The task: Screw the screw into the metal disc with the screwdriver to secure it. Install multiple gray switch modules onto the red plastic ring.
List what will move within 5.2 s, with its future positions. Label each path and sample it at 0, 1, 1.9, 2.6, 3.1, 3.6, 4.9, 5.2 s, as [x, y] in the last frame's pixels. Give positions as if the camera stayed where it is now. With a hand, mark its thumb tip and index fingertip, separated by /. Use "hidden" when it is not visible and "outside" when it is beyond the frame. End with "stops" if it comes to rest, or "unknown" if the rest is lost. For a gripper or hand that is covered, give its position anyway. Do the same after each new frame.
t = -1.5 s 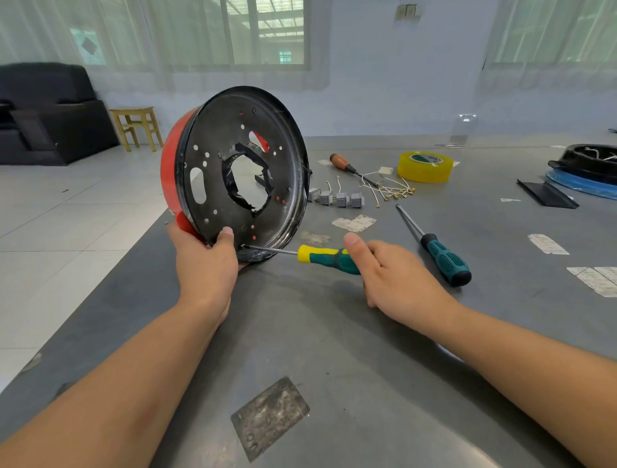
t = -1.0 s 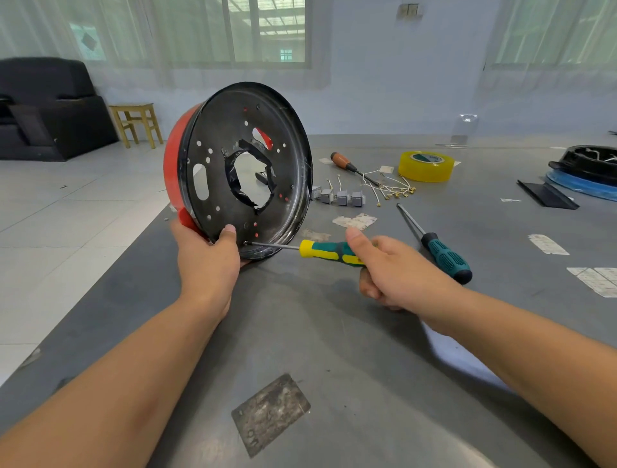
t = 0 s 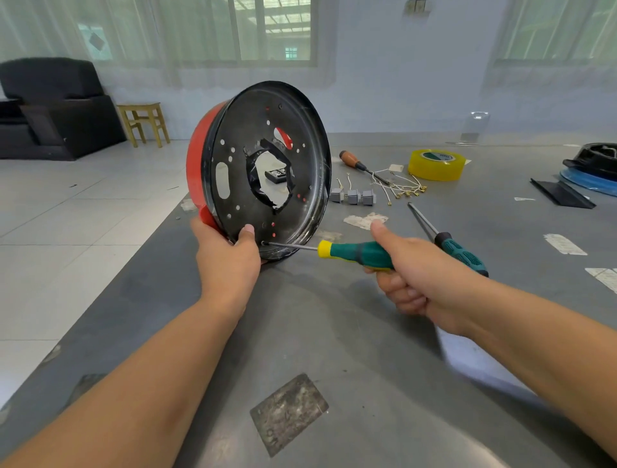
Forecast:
red plastic ring with black metal disc: [260, 172] [269, 171] [276, 171] [276, 173] [288, 172] [316, 171] [309, 250] [307, 252]
yellow and green screwdriver: [343, 251] [345, 250] [346, 267] [409, 230] [473, 222] [460, 224] [467, 233] [467, 233]
left hand: [250, 224]/[228, 202] [261, 227]/[235, 200] [264, 228]/[239, 201] [263, 226]/[235, 202] [283, 223]/[256, 193] [288, 220]/[273, 200] [296, 298]/[285, 263] [306, 300]/[287, 269]
right hand: [373, 220]/[364, 264] [369, 227]/[369, 245] [341, 254]/[346, 282] [412, 225]/[412, 254] [478, 228]/[476, 227] [472, 206]/[484, 201] [368, 230]/[364, 194] [372, 225]/[361, 192]

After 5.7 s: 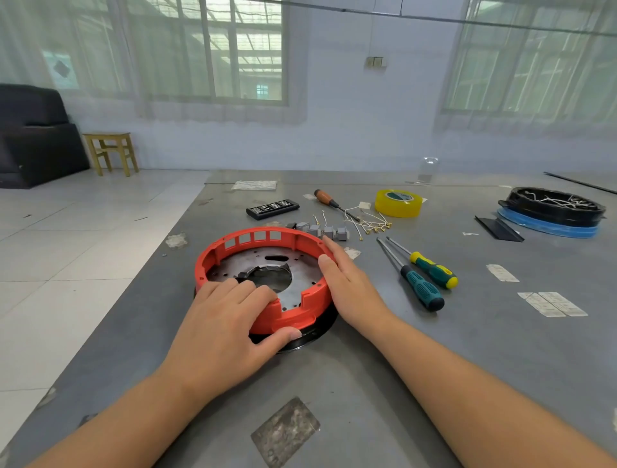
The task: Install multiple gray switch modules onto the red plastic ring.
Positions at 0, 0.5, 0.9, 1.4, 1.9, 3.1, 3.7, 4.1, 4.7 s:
red plastic ring with black metal disc: [268, 284] [244, 281] [227, 271] [227, 263] [227, 267] [255, 278] [254, 284] [248, 275] [247, 269]
gray switch module: [302, 228] [302, 228] [302, 228] hidden hidden [328, 251] [325, 264] [325, 263] [302, 283]
left hand: [295, 327]/[268, 312] [265, 298]/[243, 314] [246, 285]/[235, 296] [246, 283]/[241, 293] [234, 287]/[229, 296] [303, 297]/[299, 285] [228, 266]/[231, 275] [300, 291]/[290, 273] [268, 283]/[269, 274]
right hand: [323, 253]/[324, 233] [319, 250]/[308, 254] [319, 245]/[316, 240] [296, 230]/[303, 222] [310, 237]/[308, 222] [328, 250]/[315, 244] [320, 274]/[318, 253] [319, 272]/[325, 249] [305, 295]/[301, 270]

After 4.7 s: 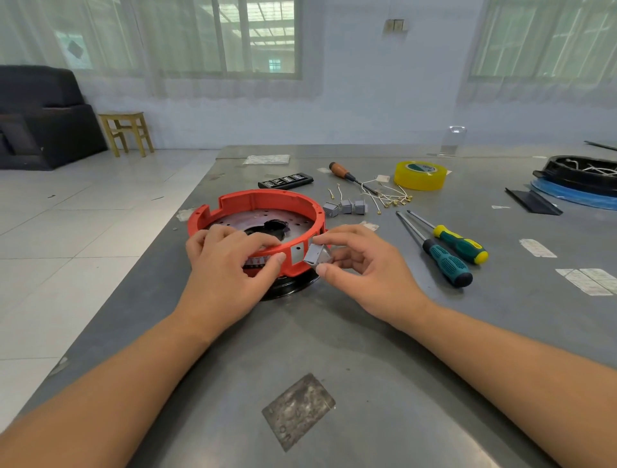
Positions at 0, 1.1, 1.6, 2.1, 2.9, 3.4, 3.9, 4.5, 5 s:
red plastic ring with black metal disc: [256, 239] [259, 239] [259, 238] [258, 239] [262, 239] [269, 242] [270, 241] [255, 243] [250, 234]
gray switch module: [316, 255] [303, 253] [303, 254] [300, 255] [297, 256] [289, 264] [287, 263] [262, 264] [254, 257]
left hand: [280, 254]/[280, 245] [298, 261]/[283, 244] [298, 255]/[284, 246] [293, 257]/[284, 245] [293, 256]/[282, 243] [278, 267]/[274, 251] [278, 264]/[271, 253] [252, 254]/[246, 252] [264, 251]/[266, 245]
right hand: [319, 267]/[315, 241] [310, 257]/[315, 259] [309, 257]/[313, 255] [307, 258]/[311, 257] [305, 253]/[301, 222] [301, 262]/[298, 243] [299, 260]/[301, 245] [324, 233]/[327, 215] [333, 213]/[331, 202]

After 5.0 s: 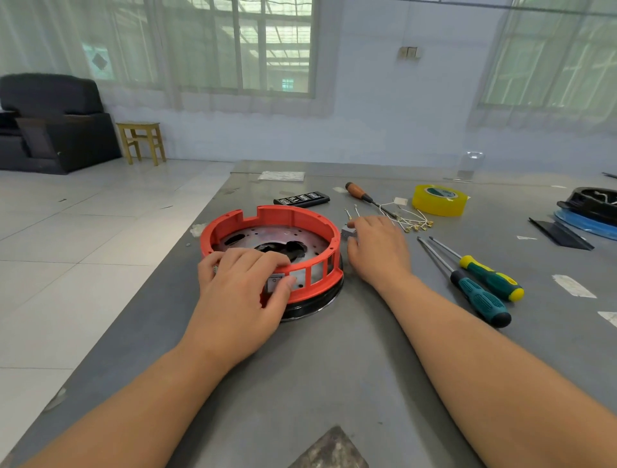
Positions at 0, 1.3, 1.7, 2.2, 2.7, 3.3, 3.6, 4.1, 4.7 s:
gray switch module: [275, 284] hidden hidden [284, 296] stops
gray switch module: [348, 233] [339, 294] [331, 296] [320, 287] [321, 290] [319, 299] [316, 296] [317, 299] [317, 305]
left hand: [287, 278]/[287, 271] [320, 296]/[313, 272] [334, 305]/[320, 279] [313, 302]/[318, 259] [321, 305]/[320, 260] [324, 320]/[307, 273] [301, 308]/[292, 267] [319, 310]/[314, 278] [325, 324]/[304, 296]
right hand: [355, 237]/[352, 225] [334, 300]/[333, 258] [331, 303]/[326, 262] [338, 291]/[331, 273] [328, 291]/[330, 285] [322, 301]/[319, 282] [327, 298]/[318, 279] [321, 301]/[323, 285] [326, 298]/[320, 288]

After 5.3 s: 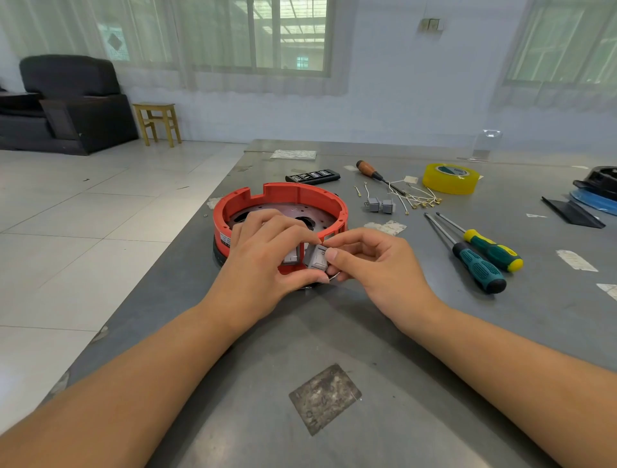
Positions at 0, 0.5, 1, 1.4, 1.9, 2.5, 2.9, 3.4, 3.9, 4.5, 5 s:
red plastic ring with black metal disc: [281, 234] [281, 234] [281, 233] [281, 233] [281, 234] [290, 239] [292, 239] [293, 239] [294, 238] [289, 229] [288, 230]
gray switch module: [317, 257] [317, 252] [314, 250] [314, 251] [315, 250] [308, 263] [309, 264] [308, 261] [308, 259] [308, 249] [306, 250]
gray switch module: [372, 205] [372, 205] [372, 205] [372, 205] [372, 205] [372, 205] [372, 205] [372, 205] [371, 205] [371, 205] [366, 219]
left hand: [329, 276]/[316, 243] [325, 274]/[314, 235] [290, 246]/[302, 233] [291, 243]/[303, 236] [311, 240]/[299, 242] [300, 254]/[298, 249] [298, 265]/[296, 251] [299, 261]/[296, 251] [306, 253]/[305, 241] [303, 245]/[306, 235] [302, 245]/[303, 236]
right hand: [328, 254]/[326, 244] [314, 262]/[326, 245] [307, 258]/[324, 247] [307, 257]/[325, 248] [308, 256]/[321, 247] [323, 262]/[324, 240] [320, 262]/[324, 242] [320, 258]/[326, 243] [366, 220]/[367, 209] [376, 207]/[371, 194] [363, 224]/[362, 211]

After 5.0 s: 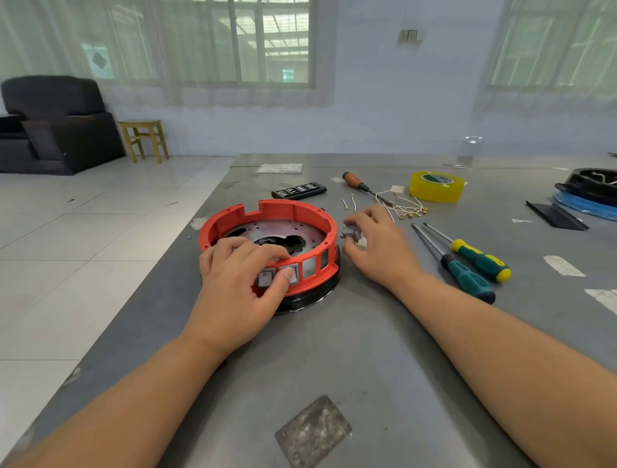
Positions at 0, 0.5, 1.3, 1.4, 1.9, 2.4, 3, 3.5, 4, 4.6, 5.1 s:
gray switch module: [353, 234] [342, 280] [327, 287] [325, 287] [324, 289] [328, 293] [320, 286] [318, 280] stops
left hand: [284, 269]/[287, 257] [287, 281]/[285, 267] [319, 298]/[314, 269] [317, 296]/[313, 268] [321, 301]/[318, 261] [319, 299]/[321, 266] [315, 294]/[320, 262] [311, 289]/[300, 254] [311, 287]/[295, 267] [311, 283]/[294, 266] [306, 283]/[291, 270]
right hand: [349, 240]/[348, 227] [338, 297]/[342, 263] [323, 297]/[329, 270] [328, 297]/[326, 268] [324, 290]/[326, 269] [322, 302]/[333, 278] [320, 288]/[328, 282] [318, 285]/[318, 264] [317, 285]/[315, 266] [321, 279]/[324, 270] [317, 277]/[322, 261]

